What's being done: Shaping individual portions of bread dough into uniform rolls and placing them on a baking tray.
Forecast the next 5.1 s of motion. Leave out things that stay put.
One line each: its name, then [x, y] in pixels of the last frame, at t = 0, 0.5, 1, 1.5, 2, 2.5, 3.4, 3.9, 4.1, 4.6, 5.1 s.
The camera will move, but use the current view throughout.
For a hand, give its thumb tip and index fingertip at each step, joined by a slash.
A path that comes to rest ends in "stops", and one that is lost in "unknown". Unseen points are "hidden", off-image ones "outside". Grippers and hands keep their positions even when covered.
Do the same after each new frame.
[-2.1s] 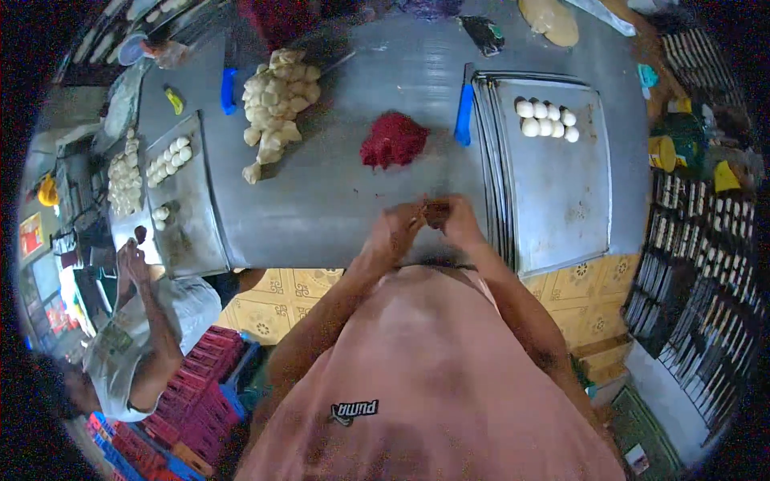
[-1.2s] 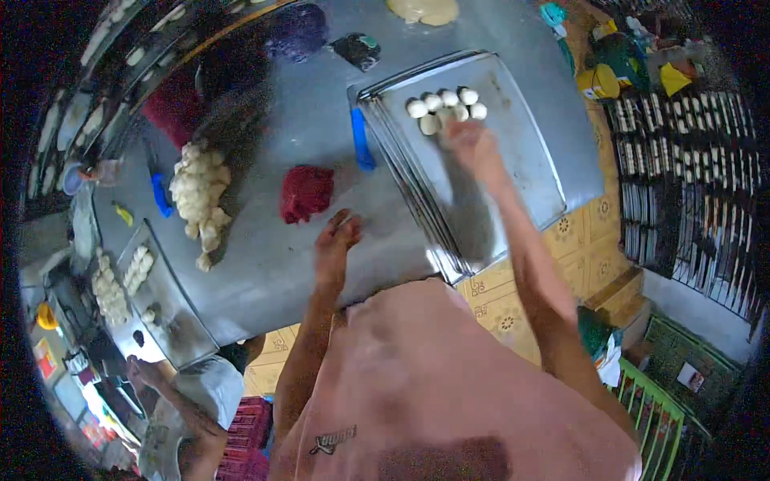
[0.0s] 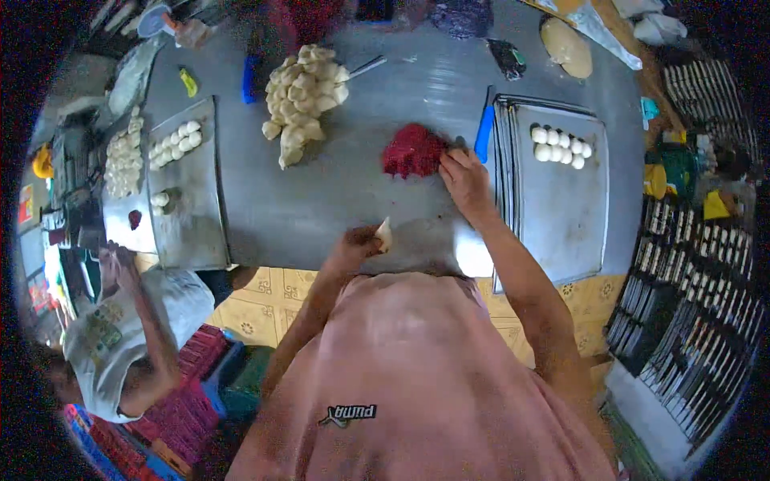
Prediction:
small white dough piece: [383, 236] [411, 196] [423, 207] [429, 217] [440, 225] [433, 219] [590, 163] stops
small white dough piece: hidden hidden hidden hidden hidden hidden hidden hidden [310, 78] [354, 210] [414, 170]
left hand: [385, 243]/[385, 228] [413, 213]/[413, 208] [423, 222]/[426, 217] [424, 215]/[429, 205] [434, 230]/[435, 215] [426, 217]/[422, 192] [432, 205]/[432, 195] [311, 72]/[310, 65] [319, 76]/[316, 67] [359, 212]/[352, 194] [418, 175]/[418, 166]
right hand: [442, 170]/[443, 161] [433, 207]/[423, 199] [426, 213]/[423, 204] [434, 218]/[428, 205] [441, 225]/[441, 221] [441, 217]/[441, 203] [581, 159]/[583, 155] [483, 233]/[484, 227] [445, 232]/[446, 224] [450, 171]/[450, 155] [442, 194]/[441, 192]

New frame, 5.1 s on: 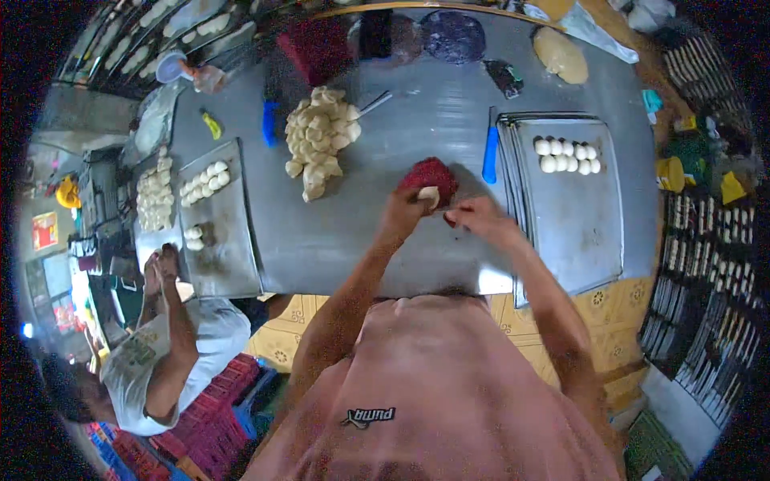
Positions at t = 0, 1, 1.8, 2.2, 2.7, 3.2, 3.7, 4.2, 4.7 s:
small white dough piece: [428, 196] [430, 238] [444, 251] [445, 242] [598, 158] [592, 164] stops
metal baking tray: [569, 207] [569, 207] [569, 207] [569, 207] [569, 207] [555, 200] [548, 214] [563, 208] [563, 208]
left hand: [433, 201]/[432, 192] [434, 239]/[439, 232] [440, 256]/[444, 239] [439, 236]/[438, 216] [507, 208]/[510, 192] [496, 221]/[481, 196] [485, 212]/[477, 188] [407, 125]/[408, 114] [378, 181]/[373, 184]
right hand: [457, 217]/[457, 215] [440, 244]/[434, 230] [442, 247]/[443, 242] [458, 245]/[461, 228] [598, 158]/[600, 159] [617, 174]/[616, 172] [618, 199]/[616, 196] [568, 234]/[568, 226] [453, 222]/[452, 200]

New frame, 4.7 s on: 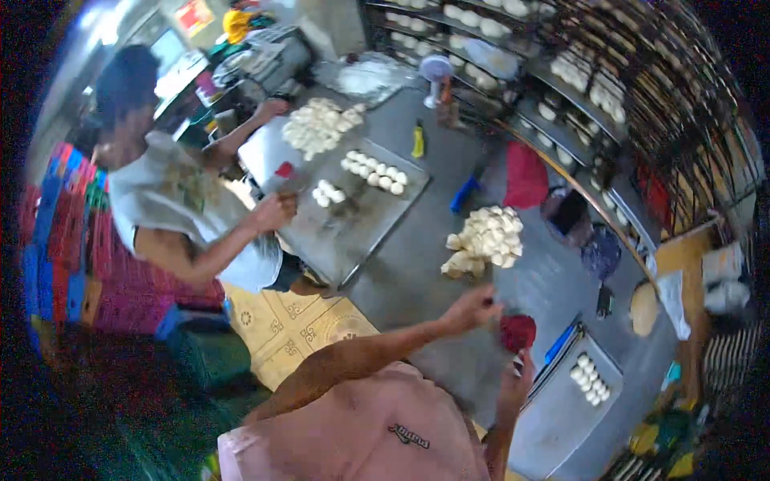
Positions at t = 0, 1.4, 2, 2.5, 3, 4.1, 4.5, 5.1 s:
metal fork: hidden [233, 370] [191, 296] [172, 249] [186, 198] hidden hidden hidden
left hand: [500, 305]/[493, 303] [226, 373]/[231, 372] [191, 337]/[192, 337] [166, 253]/[168, 253] [185, 191]/[187, 190] outside [242, 1]/outside [176, 237]/[187, 242]
right hand: [512, 366]/[524, 353] [288, 363]/[289, 358] [290, 328]/[293, 330] [253, 299]/[256, 302] [241, 286]/[242, 288] [229, 235]/[230, 238] [205, 259]/[206, 262] [203, 299]/[207, 300]

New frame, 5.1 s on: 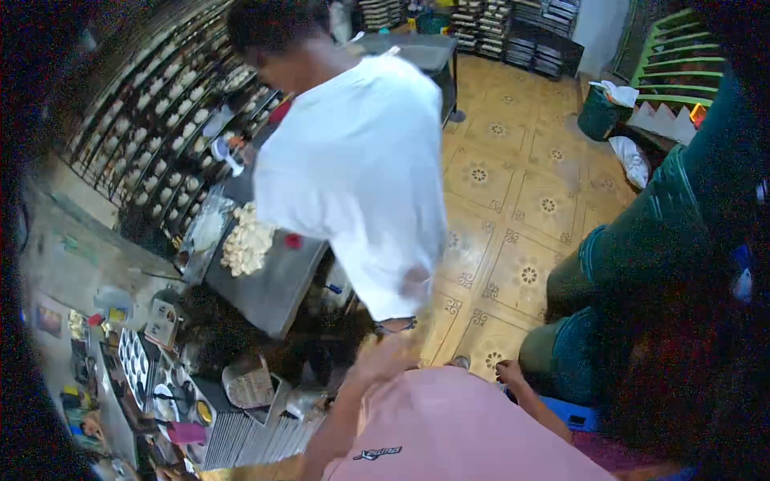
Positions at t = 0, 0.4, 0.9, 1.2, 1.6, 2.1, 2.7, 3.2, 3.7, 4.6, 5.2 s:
small white dough piece: hidden hidden hidden hidden hidden [346, 112] [401, 99] [393, 98] [380, 92] [396, 91] [394, 88]
left hand: [418, 355]/[415, 338] [499, 320]/[496, 311] [530, 198]/[528, 200] [514, 165]/[513, 167] [447, 149]/[447, 151] [349, 119]/[344, 116] [410, 108]/[402, 112] [395, 105]/[396, 110] [385, 98]/[387, 101] [398, 100]/[400, 104] [401, 99]/[390, 97]
right hand: [495, 365]/[494, 365] [519, 347]/[517, 347] [561, 299]/[558, 304] [559, 241]/[558, 247] [526, 156]/[526, 160] [457, 97]/[455, 100] [388, 86]/[382, 85] [384, 94]/[384, 94] [396, 94]/[387, 95] [401, 98]/[399, 100] [400, 98]/[397, 100]

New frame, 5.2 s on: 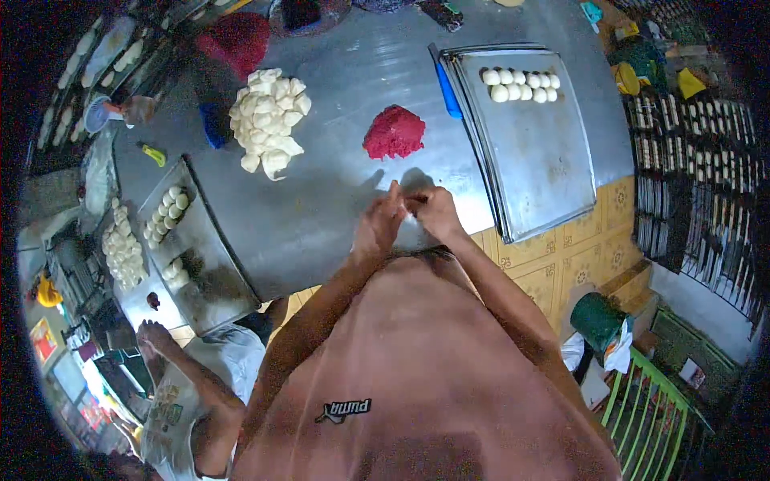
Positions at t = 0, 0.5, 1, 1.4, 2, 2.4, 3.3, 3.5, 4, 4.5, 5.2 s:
small white dough piece: [407, 203] [478, 163] [553, 96] [560, 95] stops
small white dough piece: hidden hidden hidden [255, 105] [344, 172] [392, 228] [398, 189] [395, 200] [410, 206] [408, 201] [509, 133]
left hand: [406, 214]/[398, 188] [441, 181]/[433, 169] [397, 184]/[392, 177] [269, 106]/[261, 100] [348, 176]/[341, 155] [393, 231]/[387, 225] [396, 196]/[399, 192] [395, 198]/[397, 197] [406, 212]/[406, 201] [406, 204]/[402, 178] [393, 193]/[391, 181]
right hand: [410, 205]/[405, 199] [468, 167]/[468, 160] [547, 92]/[547, 92] [525, 144]/[526, 136] [429, 163]/[426, 150] [415, 144]/[421, 139] [405, 199]/[401, 188] [404, 212]/[397, 198] [411, 206]/[417, 202] [418, 198]/[416, 189] [508, 133]/[513, 118]

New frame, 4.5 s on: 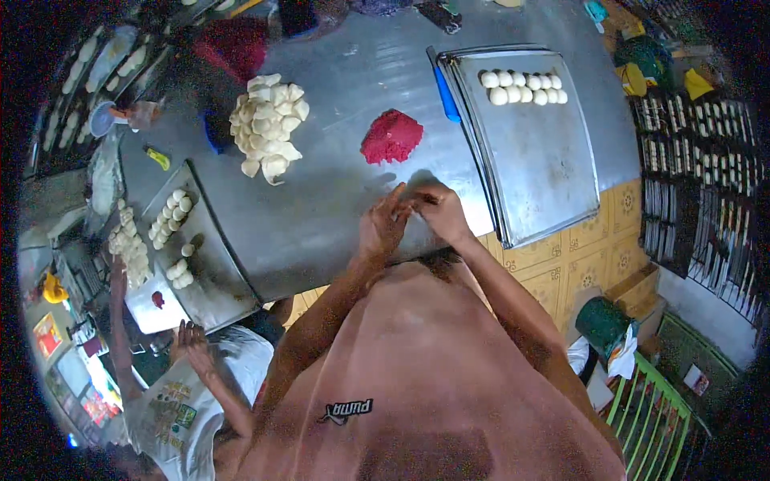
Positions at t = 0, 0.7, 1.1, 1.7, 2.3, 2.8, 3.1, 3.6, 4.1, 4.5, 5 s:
small white dough piece: [407, 206] [509, 137] stops
small white dough piece: hidden hidden [276, 163] [363, 224] [376, 193] [383, 197] [392, 207] [420, 208] [408, 211] [521, 155] [519, 154]
left hand: [405, 209]/[400, 183] [392, 197]/[391, 185] [292, 172]/[289, 160] [370, 229]/[364, 218] [379, 193]/[382, 192] [387, 203]/[391, 191] [402, 207]/[404, 203] [415, 223]/[423, 208] [401, 207]/[398, 195] [426, 197]/[425, 187] [301, 171]/[293, 160]
right hand: [417, 202]/[415, 193] [509, 136]/[513, 121] [454, 188]/[456, 178] [401, 163]/[407, 157] [397, 202]/[387, 185] [390, 202]/[385, 184] [405, 203]/[398, 197] [421, 207]/[414, 201] [419, 213]/[415, 199] [520, 154]/[525, 146] [465, 193]/[467, 180]

